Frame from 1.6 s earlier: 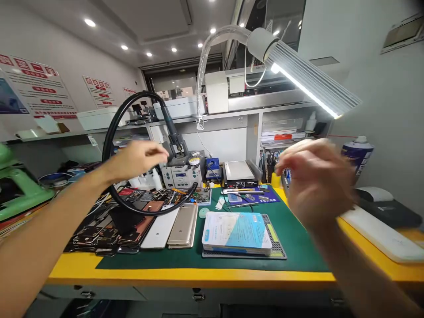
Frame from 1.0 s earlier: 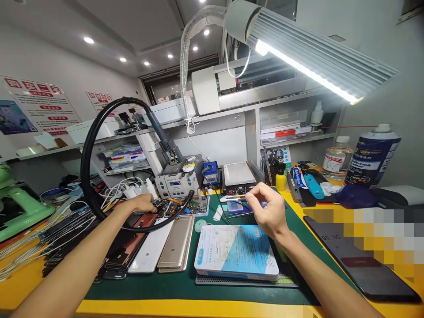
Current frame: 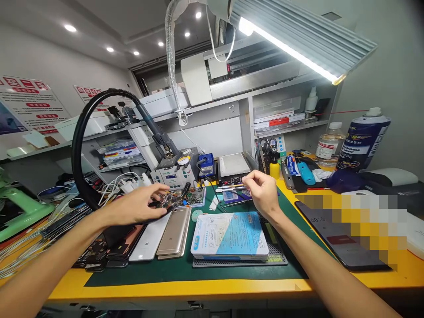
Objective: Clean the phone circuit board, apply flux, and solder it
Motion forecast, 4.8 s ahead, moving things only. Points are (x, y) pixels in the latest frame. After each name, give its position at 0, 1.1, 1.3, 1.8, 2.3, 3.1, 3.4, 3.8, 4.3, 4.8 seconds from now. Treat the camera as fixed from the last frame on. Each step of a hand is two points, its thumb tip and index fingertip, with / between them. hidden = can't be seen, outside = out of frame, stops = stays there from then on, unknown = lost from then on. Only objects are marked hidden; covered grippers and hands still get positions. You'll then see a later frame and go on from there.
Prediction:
phone circuit board: (163, 201) (218, 229) (217, 234) stops
dark metal tweezers: hidden hidden hidden hidden (236, 204) (237, 204) (234, 197) (264, 179) (263, 187) (280, 150)
left hand: (166, 208)/(169, 192) (209, 246)/(215, 216) (203, 263)/(213, 213) (203, 267)/(214, 215) (201, 267)/(215, 215) (199, 269)/(212, 216) (198, 268)/(212, 216) (205, 220)/(207, 197) (195, 198)/(198, 191) (189, 196)/(192, 192)
right hand: (241, 177)/(248, 188) (237, 178)/(243, 188) (237, 178)/(243, 187) (240, 177)/(242, 182) (250, 192)/(254, 197) (249, 199)/(251, 197) (241, 189)/(245, 192) (257, 165)/(259, 170) (260, 176)/(264, 178) (274, 140)/(279, 140)

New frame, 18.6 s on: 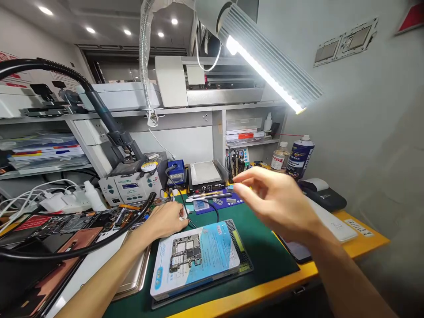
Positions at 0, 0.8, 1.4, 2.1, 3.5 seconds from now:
silver-handled precision knife: (207, 197) (206, 197) (211, 199) (208, 201) (213, 208)
left hand: (184, 219)/(181, 213) (172, 206)/(171, 210) (174, 208)/(175, 210) (173, 211)/(174, 214) (195, 203)/(193, 199)
right hand: (229, 185)/(228, 187) (219, 199)/(220, 195) (224, 201)/(227, 198) (223, 209)/(226, 205) (229, 213)/(230, 208)

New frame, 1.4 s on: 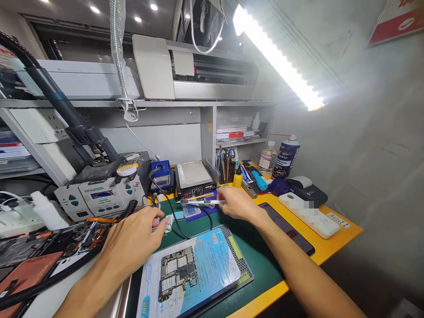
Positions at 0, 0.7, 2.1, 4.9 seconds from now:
silver-handled precision knife: (203, 202) (199, 205) (205, 212) (208, 206)
left hand: (161, 219)/(162, 220) (160, 221)/(161, 224) (185, 209)/(181, 203) unknown
right hand: (217, 205)/(219, 200) (217, 213)/(218, 208) (223, 217)/(223, 210) unknown

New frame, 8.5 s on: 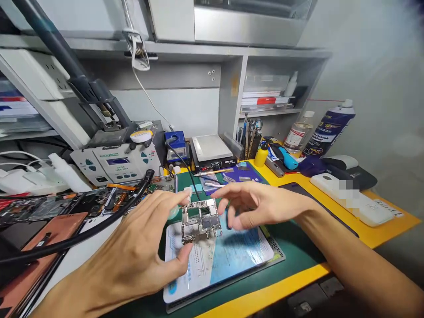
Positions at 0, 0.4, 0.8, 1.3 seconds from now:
phone circuit board: (201, 221) (201, 228) (201, 226) (209, 211)
left hand: (182, 236)/(191, 196) (183, 240)/(188, 204) (182, 240)/(187, 202) (195, 243)/(182, 204)
right hand: (231, 229)/(211, 201) (222, 255)/(208, 208) (220, 243)/(206, 201) (214, 194)/(220, 200)

